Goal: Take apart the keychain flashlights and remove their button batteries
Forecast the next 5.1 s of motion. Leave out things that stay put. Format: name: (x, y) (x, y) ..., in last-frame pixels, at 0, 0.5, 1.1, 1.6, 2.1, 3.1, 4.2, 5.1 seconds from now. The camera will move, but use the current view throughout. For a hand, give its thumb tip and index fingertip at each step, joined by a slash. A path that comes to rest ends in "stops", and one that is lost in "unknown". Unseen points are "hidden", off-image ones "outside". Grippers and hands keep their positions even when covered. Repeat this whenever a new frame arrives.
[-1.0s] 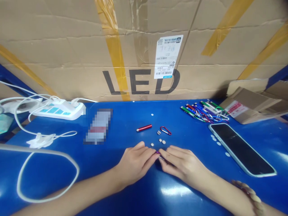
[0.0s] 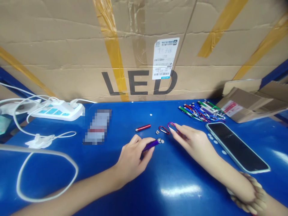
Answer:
purple flashlight: (152, 145) (152, 150) (150, 143) (150, 141) (149, 139) (149, 132) (145, 134) (145, 134)
purple carabiner: (172, 127) (162, 135) stops
green flashlight: (185, 112) (185, 112) (185, 112) (185, 112) (185, 112) (185, 112) (172, 120) (162, 168)
green carabiner: hidden hidden hidden hidden hidden hidden (184, 127) (164, 149)
silver end cap: (159, 140) (161, 145) (166, 140) (162, 141) (161, 140) hidden hidden hidden
left hand: (151, 146)/(155, 141) (155, 149)/(156, 145) (150, 143)/(152, 143) (148, 142)/(153, 137) (145, 140)/(153, 134) (145, 143)/(153, 142) (148, 149)/(156, 150) (162, 166)/(163, 154)
right hand: (172, 132)/(170, 129) (160, 144)/(158, 148) (167, 139)/(163, 139) (166, 140)/(162, 138) (165, 139)/(160, 138) (170, 132)/(166, 130) (181, 126)/(179, 126) (164, 146)/(163, 147)

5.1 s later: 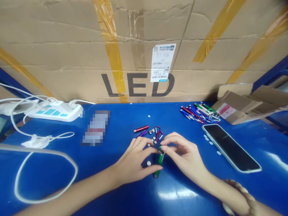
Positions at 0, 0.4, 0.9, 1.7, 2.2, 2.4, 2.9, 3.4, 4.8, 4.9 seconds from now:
green flashlight: (159, 166) (171, 147) (173, 146) (154, 156) (145, 149) (146, 151) (145, 152) (145, 152) stops
green carabiner: (162, 149) (176, 132) (179, 133) (162, 146) (158, 145) (158, 147) (161, 149) (160, 150) stops
left hand: (160, 166)/(160, 155) (153, 160)/(145, 168) (156, 156)/(147, 160) (158, 160)/(157, 148) (151, 148)/(153, 147) (151, 150)/(155, 147) (150, 150)/(153, 147) (151, 149)/(154, 143) (154, 152)/(152, 150) (153, 151)/(151, 151)
right hand: (162, 146)/(160, 147) (178, 130)/(175, 129) (181, 128)/(177, 126) (170, 141)/(166, 144) (160, 150)/(152, 142) (159, 154)/(150, 142) (162, 147)/(154, 142) (157, 153)/(151, 143) (158, 148)/(155, 147) (158, 149)/(155, 147)

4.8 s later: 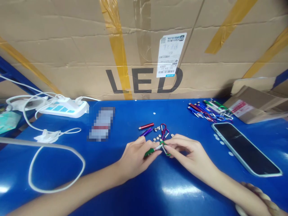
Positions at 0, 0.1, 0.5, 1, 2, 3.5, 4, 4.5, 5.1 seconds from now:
green flashlight: (151, 152) (151, 152) (150, 154) (150, 150) hidden hidden (151, 151) (152, 152) (156, 149)
green carabiner: (165, 149) (165, 148) (163, 147) (166, 146) (159, 140) (162, 151) (160, 149) (161, 148) (167, 137)
left hand: (160, 151)/(157, 148) (159, 149)/(156, 149) (157, 150)/(157, 150) (155, 146)/(157, 139) (155, 147)/(163, 146) (156, 147)/(157, 152) (158, 148)/(154, 155) (159, 149)/(153, 157) (160, 150)/(160, 144)
right hand: (164, 146)/(161, 145) (165, 147)/(161, 146) (165, 147)/(161, 146) (170, 149)/(170, 149) (163, 149)/(164, 147) (164, 153)/(153, 142) (165, 154)/(158, 146) (166, 154)/(159, 149) (170, 144)/(165, 140)

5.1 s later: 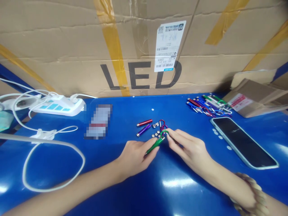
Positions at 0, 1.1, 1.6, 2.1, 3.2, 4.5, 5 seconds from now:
green flashlight: (154, 145) (153, 140) (155, 146) (156, 145) (152, 134) (153, 131) (150, 131)
green carabiner: (165, 133) (171, 124) stops
silver end cap: (162, 138) (161, 138) (161, 144) (162, 143) (162, 135) (164, 137) (165, 142)
left hand: (158, 147)/(159, 141) (155, 142)/(157, 138) (158, 148)/(157, 144) (160, 149)/(159, 144) (148, 135)/(155, 131) (147, 138)/(154, 138) (147, 141)/(155, 142)
right hand: (168, 141)/(163, 136) (169, 134)/(163, 130) (163, 142)/(160, 143) (162, 140)/(161, 143) (167, 135)/(163, 135) (168, 135)/(163, 132) (183, 118)/(186, 109)

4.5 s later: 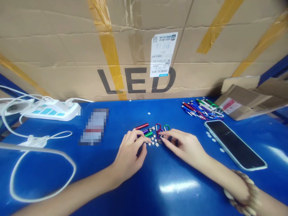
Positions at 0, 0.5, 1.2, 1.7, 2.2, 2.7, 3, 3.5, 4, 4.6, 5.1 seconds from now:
blue flashlight: hidden hidden (184, 115) (174, 123) (157, 147) (150, 146) (150, 145) (150, 155) (144, 153) (139, 145) (140, 147)
blue carabiner: hidden hidden hidden (177, 118) (163, 142) (160, 144) (158, 144) (154, 154) (151, 152) (151, 143) (155, 139)
left hand: (144, 143)/(151, 143) (144, 145)/(152, 147) (145, 146)/(152, 148) (145, 147)/(152, 147) (157, 156)/(157, 146) (153, 147)/(154, 146) (151, 148)/(155, 146) (153, 157)/(152, 161) (146, 152)/(150, 152) (143, 141)/(146, 140) (146, 144)/(148, 143)
right hand: (164, 139)/(160, 136) (178, 122)/(181, 113) (181, 121)/(181, 117) (184, 120)/(179, 116) (162, 146)/(162, 143) (162, 143)/(166, 143) (160, 148)/(159, 137) (155, 151)/(147, 148) (151, 154)/(142, 143) (149, 150)/(146, 141) (157, 141)/(153, 142)

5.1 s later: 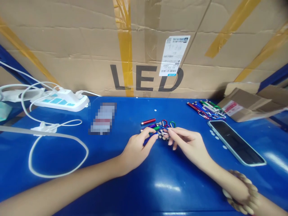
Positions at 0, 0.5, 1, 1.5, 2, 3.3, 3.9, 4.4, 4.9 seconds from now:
blue flashlight: (149, 138) (146, 136) (152, 140) (151, 138) (148, 138) (148, 142) (150, 142) (152, 141) (155, 141)
blue carabiner: (166, 130) (160, 124) (161, 131) (159, 132) (159, 134) (160, 142) (160, 141) (164, 133) (165, 129)
left hand: (156, 135)/(157, 135) (154, 130)/(156, 135) (158, 139)/(158, 135) (155, 137)/(156, 127) (155, 134)/(151, 142) (153, 136)/(153, 146) (157, 139)/(153, 148) (157, 137)/(158, 140) (160, 139)/(160, 139)
right hand: (168, 131)/(162, 134) (159, 129)/(156, 126) (163, 132)/(155, 122) (162, 136)/(153, 124) (164, 134)/(154, 127) (159, 142)/(153, 141) (160, 142)/(157, 147) (165, 135)/(161, 138) (168, 132)/(163, 134)

